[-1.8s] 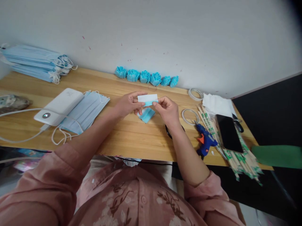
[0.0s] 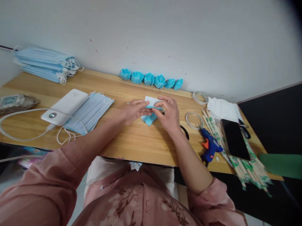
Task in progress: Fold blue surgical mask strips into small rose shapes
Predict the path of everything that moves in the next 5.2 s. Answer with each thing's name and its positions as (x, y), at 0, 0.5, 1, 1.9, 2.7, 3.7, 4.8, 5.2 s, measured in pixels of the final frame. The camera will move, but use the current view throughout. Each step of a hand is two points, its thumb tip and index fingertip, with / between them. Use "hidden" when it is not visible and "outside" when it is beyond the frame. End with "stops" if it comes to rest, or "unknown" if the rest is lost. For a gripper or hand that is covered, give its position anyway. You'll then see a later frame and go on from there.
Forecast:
small folded blue mask petal: hidden hidden hidden hidden (133, 105) (139, 98) (142, 93) (142, 92)
left hand: (152, 102)/(152, 104) (146, 101)/(150, 102) (147, 101)/(150, 105) (152, 106)/(152, 104) (131, 99)/(135, 97) (140, 96)/(139, 90) (137, 93)/(139, 84) (137, 93)/(139, 84)
right hand: (154, 107)/(155, 108) (154, 106)/(154, 107) (154, 107)/(155, 108) (155, 105)/(157, 96) (155, 106)/(156, 98) (156, 106)/(157, 97) stops

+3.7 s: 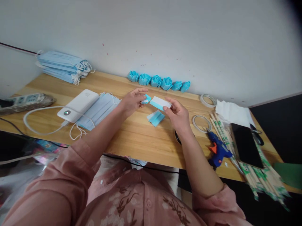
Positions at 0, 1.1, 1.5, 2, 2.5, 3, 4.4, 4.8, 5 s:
blue and white mask strip: (160, 104) (160, 101) (160, 101) (161, 101) (162, 101) (166, 99) (165, 100) stops
small folded blue mask petal: (147, 99) (149, 95) (150, 94) (150, 94) (150, 94) (147, 105) (140, 112) stops
left hand: (148, 97)/(147, 92) (145, 94)/(147, 86) (145, 94)/(147, 86) (146, 94)/(146, 84) (147, 94)/(147, 84) (150, 98)/(153, 93) (133, 109)/(133, 109) stops
right hand: (163, 108)/(164, 99) (162, 107)/(166, 97) (162, 106)/(166, 98) (163, 106)/(166, 98) (164, 105)/(167, 97) (168, 104)/(168, 102) (167, 105)/(167, 107) stops

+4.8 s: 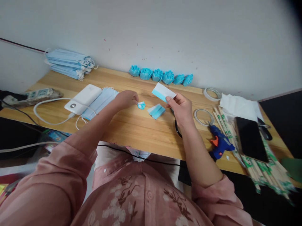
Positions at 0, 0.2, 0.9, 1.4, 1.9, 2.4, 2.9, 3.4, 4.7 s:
blue and white mask strip: (164, 93) (164, 93) (163, 94) (155, 100) (153, 101) (154, 101) (155, 101) (161, 96) (161, 94)
small folded blue mask petal: (142, 105) (142, 106) (143, 95) (140, 98) (139, 99) (140, 99) (140, 98) (139, 93) (134, 95)
left hand: (135, 103)/(136, 102) (136, 103)/(137, 103) (141, 95)/(139, 94) (139, 95)/(142, 88) (140, 96)/(145, 88) (141, 96)/(145, 86) (141, 95)/(145, 84) (135, 93)/(140, 82) (131, 97)/(138, 94)
right hand: (166, 98)/(167, 100) (166, 98)/(167, 100) (166, 98)/(167, 100) (158, 104)/(160, 97) (156, 105)/(158, 95) (157, 104)/(158, 94) (158, 104)/(160, 94) (164, 99)/(167, 91) (164, 99)/(166, 90)

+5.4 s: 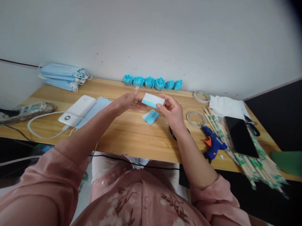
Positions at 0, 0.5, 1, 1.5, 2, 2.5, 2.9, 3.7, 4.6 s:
blue and white mask strip: (153, 101) (149, 99) (147, 101) (149, 103) (148, 104) (148, 104) stops
left hand: (140, 87)/(146, 104) (154, 101)/(153, 104) (151, 101)/(150, 106) (149, 101)/(150, 107) (147, 104)/(149, 103) (150, 105)/(150, 105) (147, 106)/(149, 99) (147, 109)/(146, 97) (146, 110)/(147, 96)
right hand: (156, 104)/(157, 96) (165, 98)/(163, 93) (163, 104)/(162, 96) (156, 108)/(152, 107) (154, 108)/(152, 108) (153, 108)/(154, 107) (153, 112)/(149, 108) (153, 113)/(148, 106) (155, 113)/(148, 104)

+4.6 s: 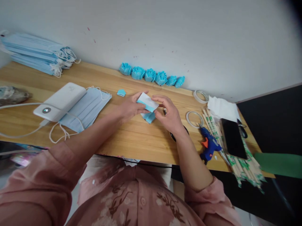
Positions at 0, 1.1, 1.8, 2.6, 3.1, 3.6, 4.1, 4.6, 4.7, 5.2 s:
left hand: (147, 107)/(148, 91) (151, 101)/(150, 87) (151, 101)/(152, 88) (148, 100)/(152, 98) (147, 100)/(152, 96) (152, 101)/(154, 95) (151, 103)/(152, 93) (150, 105)/(154, 94) (150, 105)/(154, 95) (150, 107)/(151, 92)
right hand: (156, 112)/(151, 101) (155, 105)/(159, 100) (156, 105)/(157, 104) (157, 104)/(158, 105) (158, 104)/(159, 105) (158, 105)/(158, 106) (162, 99)/(161, 98) (153, 106)/(157, 109) (154, 106)/(159, 111) (155, 104)/(161, 112)

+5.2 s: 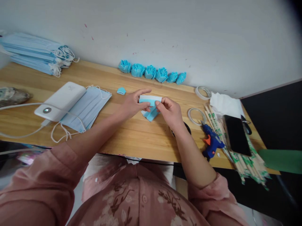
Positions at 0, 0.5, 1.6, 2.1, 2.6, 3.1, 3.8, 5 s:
blue and white mask strip: (151, 100) (154, 97) (155, 104) (154, 105) (151, 102) (147, 97) (147, 94) (149, 96)
left hand: (150, 105)/(151, 90) (147, 94)/(143, 80) (151, 108)/(147, 112) (151, 110)/(152, 110) (155, 105)/(152, 103) (152, 98)/(149, 99) (148, 89)/(146, 96) (145, 88)/(149, 96)
right hand: (155, 101)/(161, 109) (154, 104)/(156, 111) (154, 106)/(156, 104) (151, 107)/(151, 107) (165, 97)/(161, 90) (149, 106)/(150, 104) (156, 104)/(155, 101) (153, 105)/(149, 105)

